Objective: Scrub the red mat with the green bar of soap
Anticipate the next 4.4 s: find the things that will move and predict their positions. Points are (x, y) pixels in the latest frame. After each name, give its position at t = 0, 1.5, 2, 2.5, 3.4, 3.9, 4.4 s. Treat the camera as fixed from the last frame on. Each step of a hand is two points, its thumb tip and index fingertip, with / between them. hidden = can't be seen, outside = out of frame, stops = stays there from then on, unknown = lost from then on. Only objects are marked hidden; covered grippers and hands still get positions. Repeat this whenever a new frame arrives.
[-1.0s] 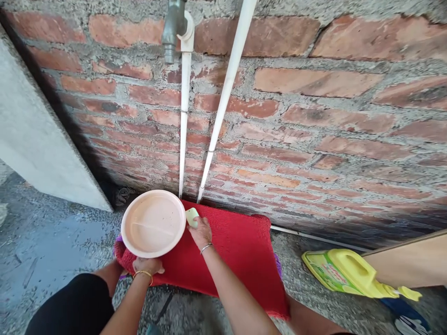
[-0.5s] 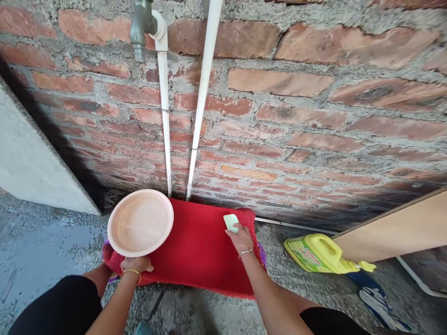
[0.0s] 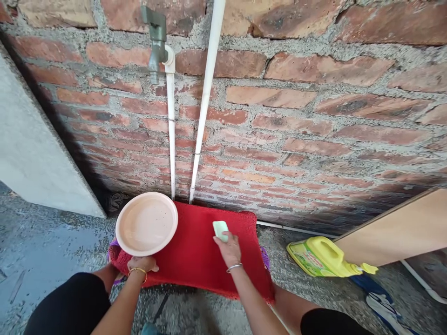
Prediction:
pale green soap bar: (221, 231) (185, 240) (223, 246) (232, 253) (206, 270) (190, 280) (247, 277)
right hand: (216, 237)/(221, 233) (183, 251)/(185, 244) (219, 253)/(222, 249) (224, 258)/(229, 255) unknown

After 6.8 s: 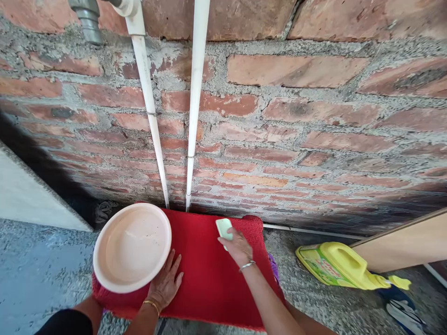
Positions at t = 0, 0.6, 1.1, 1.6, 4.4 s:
pale green soap bar: (225, 230) (207, 217) (225, 226) (187, 229) (189, 279)
right hand: (218, 236)/(224, 232) (205, 226)/(208, 219) (221, 233)/(226, 227) (186, 242)/(189, 232) (173, 302)/(184, 277)

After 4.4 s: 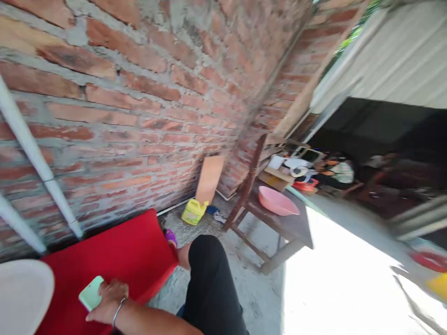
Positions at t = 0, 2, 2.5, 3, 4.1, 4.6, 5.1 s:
pale green soap bar: (93, 294) (116, 264) (119, 277) hidden hidden (70, 260) (144, 225)
right hand: (75, 332)/(87, 298) (108, 277)/(118, 263) (124, 281)/(131, 268) unknown

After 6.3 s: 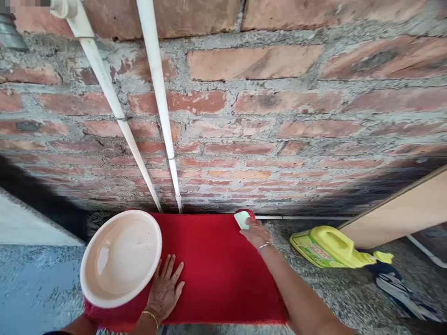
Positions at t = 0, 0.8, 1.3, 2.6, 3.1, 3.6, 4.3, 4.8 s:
pale green soap bar: (243, 221) (176, 231) (266, 236) hidden (181, 278) (193, 286) (211, 300) (215, 297)
left hand: (178, 280)/(182, 263) (179, 280)/(181, 262) (179, 280)/(182, 263) (164, 293)/(167, 273) (159, 312)/(162, 284) (162, 316)/(164, 285) (161, 318)/(163, 287) (138, 306)/(148, 295)
right hand: (241, 230)/(244, 224) (176, 244)/(177, 233) (261, 243)/(265, 239) unknown

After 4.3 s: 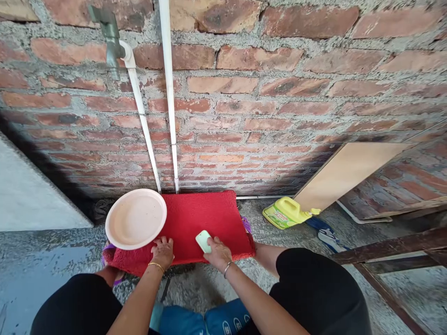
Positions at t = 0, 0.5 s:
left hand: (170, 257)/(170, 240) (153, 249)/(159, 246)

